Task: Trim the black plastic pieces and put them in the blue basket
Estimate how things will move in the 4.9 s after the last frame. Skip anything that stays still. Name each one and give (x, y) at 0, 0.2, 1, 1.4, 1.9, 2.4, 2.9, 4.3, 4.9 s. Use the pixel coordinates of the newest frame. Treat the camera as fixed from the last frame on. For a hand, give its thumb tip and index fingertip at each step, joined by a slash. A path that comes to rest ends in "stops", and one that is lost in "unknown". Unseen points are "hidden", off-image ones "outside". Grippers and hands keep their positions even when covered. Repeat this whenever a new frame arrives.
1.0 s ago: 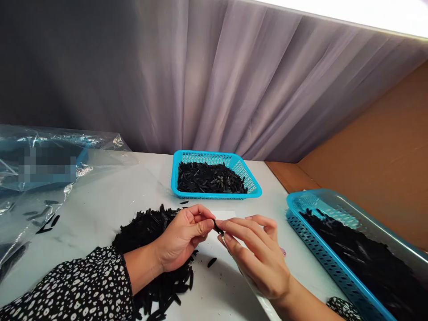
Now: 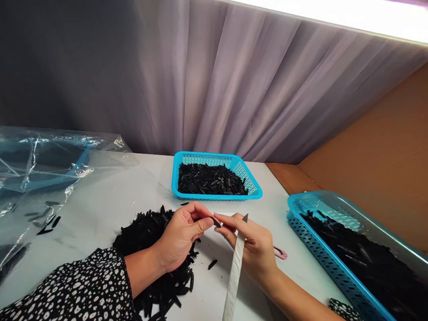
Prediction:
white-handled knife: (236, 270) (233, 262) (236, 266) (232, 261) (246, 266) (249, 266) (268, 235) (271, 266) (255, 267)
small bunch of black plastic pieces: (215, 221) (212, 214) (206, 221) (211, 220) (215, 214) (216, 213) (209, 213) (223, 211) (216, 216)
left hand: (217, 217)/(209, 218) (215, 215)/(206, 216) (215, 221)/(208, 190) (213, 231)/(210, 191) (211, 209)/(214, 198) (208, 205)/(211, 211) (208, 207)/(204, 213) (216, 228)/(217, 228) (216, 217)/(220, 216)
right hand: (219, 225)/(213, 216) (220, 218)/(213, 209) (212, 222)/(207, 217) (216, 220)/(211, 218) (226, 214)/(221, 218) (228, 213)/(226, 222) (228, 205)/(225, 213) (230, 209)/(227, 220) (221, 216)/(222, 230)

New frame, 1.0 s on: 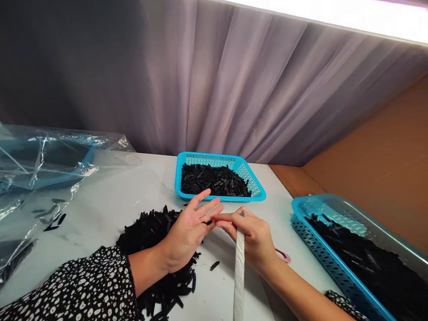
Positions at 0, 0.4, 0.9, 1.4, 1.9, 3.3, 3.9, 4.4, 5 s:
white-handled knife: (239, 267) (235, 263) (250, 268) (253, 268) (273, 237) (276, 268) (259, 269) (290, 270) (287, 275)
small bunch of black plastic pieces: (210, 221) (215, 220) (219, 214) (220, 214) (213, 213) (227, 212) (220, 216) (216, 219) (215, 223)
left hand: (219, 222)/(211, 190) (217, 231)/(214, 191) (215, 210)/(218, 199) (213, 206)/(215, 211) (212, 207)/(207, 213) (220, 228)/(221, 228) (220, 217)/(223, 216) (222, 215)/(220, 218) (223, 217)/(222, 225)
right hand: (216, 222)/(211, 217) (220, 220)/(215, 218) (230, 214)/(225, 219) (232, 214)/(229, 222) (232, 206)/(229, 214) (234, 210)/(230, 220) (225, 217)/(226, 231) (240, 211)/(225, 214) (228, 234)/(229, 243)

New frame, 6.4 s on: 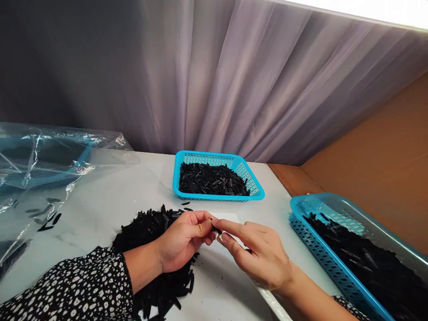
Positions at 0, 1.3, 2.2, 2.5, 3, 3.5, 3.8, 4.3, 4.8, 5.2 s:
white-handled knife: (267, 296) (290, 238) (263, 266) (262, 266) (261, 267) (268, 234) (220, 188) (247, 247) (242, 289) (239, 273)
small bunch of black plastic pieces: (216, 230) (215, 218) (216, 219) (216, 219) (217, 220) (226, 203) hidden hidden hidden hidden
handful of black plastic pieces: hidden hidden hidden hidden hidden hidden hidden (184, 250) (211, 231) (214, 235)
left hand: (220, 222)/(220, 228) (217, 216)/(215, 192) (214, 220)/(213, 204) (212, 219)/(212, 206) (211, 215)/(209, 210) (202, 227)/(208, 217) (174, 274)/(190, 245) (182, 256)/(181, 256) (221, 240)/(222, 241) (227, 220)/(221, 233)
right hand: (226, 229)/(211, 227) (235, 201)/(234, 220) (220, 217)/(215, 220) (219, 218)/(215, 220) (220, 217)/(214, 224) (230, 197)/(227, 209) (215, 171)/(217, 176) (230, 201)/(230, 210) (219, 236)/(213, 226) (221, 226)/(216, 222)

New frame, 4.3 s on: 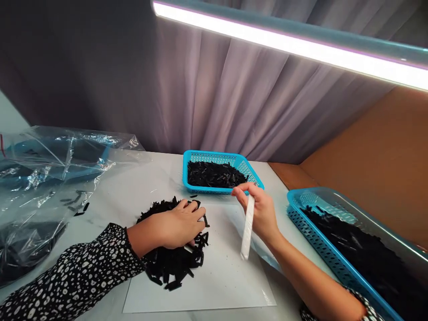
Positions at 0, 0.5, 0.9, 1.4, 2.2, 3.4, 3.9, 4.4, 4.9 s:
white-handled knife: (248, 225) (244, 253) (242, 243) (247, 244) (254, 241) (250, 241) (249, 244) (252, 243) (338, 229)
handful of black plastic pieces: (195, 230) (218, 213) (221, 215) (222, 214) (214, 206) (214, 206) (214, 207) (217, 213) (218, 211)
left hand: (194, 235)/(193, 235) (227, 220)/(228, 221) (232, 202)/(227, 214) (236, 206)/(227, 215) (234, 208)/(227, 208) (235, 210)/(232, 208) (235, 210)/(230, 211) (229, 197)/(233, 206) (232, 206)/(230, 204)
right hand: (234, 188)/(234, 197) (225, 215)/(220, 209) (227, 209)/(222, 205) (230, 209)/(227, 207) (232, 209)/(231, 209) (233, 213)/(235, 213) (231, 214)/(234, 214) (233, 210)/(235, 212) (328, 213)/(339, 214)

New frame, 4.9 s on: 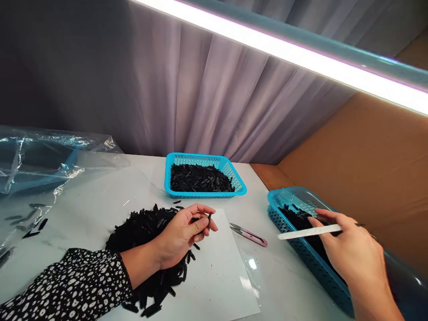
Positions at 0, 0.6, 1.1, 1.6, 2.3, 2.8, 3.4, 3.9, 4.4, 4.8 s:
white-handled knife: (314, 231) (277, 232) (228, 256) (243, 255) (281, 255) (264, 256) (263, 256) (267, 256) (275, 255) (278, 254)
handful of black plastic pieces: (201, 223) (200, 222) (201, 224) (199, 214) (193, 215) (191, 217) (191, 219) stops
left hand: (216, 217)/(214, 213) (211, 209)/(205, 212) (213, 211)/(207, 214) (216, 216)/(211, 210) (211, 214)/(206, 215) (209, 217)/(205, 216) (209, 219)/(208, 219) stops
right hand: (305, 215)/(314, 216) (233, 201)/(230, 221) (216, 221)/(212, 218) (221, 216)/(219, 217) (246, 205)/(225, 195) (222, 227)/(222, 230) stops

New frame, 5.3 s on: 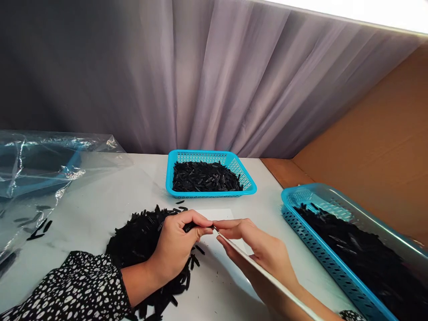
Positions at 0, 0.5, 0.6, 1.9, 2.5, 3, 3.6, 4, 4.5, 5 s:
white-handled knife: (269, 276) (273, 270) (284, 270) (226, 258) (247, 256) (248, 264) (254, 262) (267, 257) (257, 261) (269, 258)
handful of black plastic pieces: (191, 226) (191, 224) (191, 223) (191, 219) (198, 220) (195, 217) (194, 226) (193, 218) (196, 223) (199, 222)
left hand: (210, 226)/(211, 228) (213, 225)/(210, 225) (212, 224)/(209, 224) (209, 216)/(211, 218) (205, 219)/(207, 192) (211, 214)/(212, 209) (207, 209)/(211, 211) (211, 215)/(209, 215) (214, 221)/(209, 218) (208, 210)/(209, 207)
right hand: (223, 235)/(219, 241) (233, 227)/(228, 233) (231, 224)/(232, 230) (215, 220)/(209, 214) (211, 215)/(206, 218) (218, 217)/(214, 219) (220, 217)/(217, 212) (224, 210)/(221, 211) (213, 217)/(215, 225) (221, 213)/(223, 223)

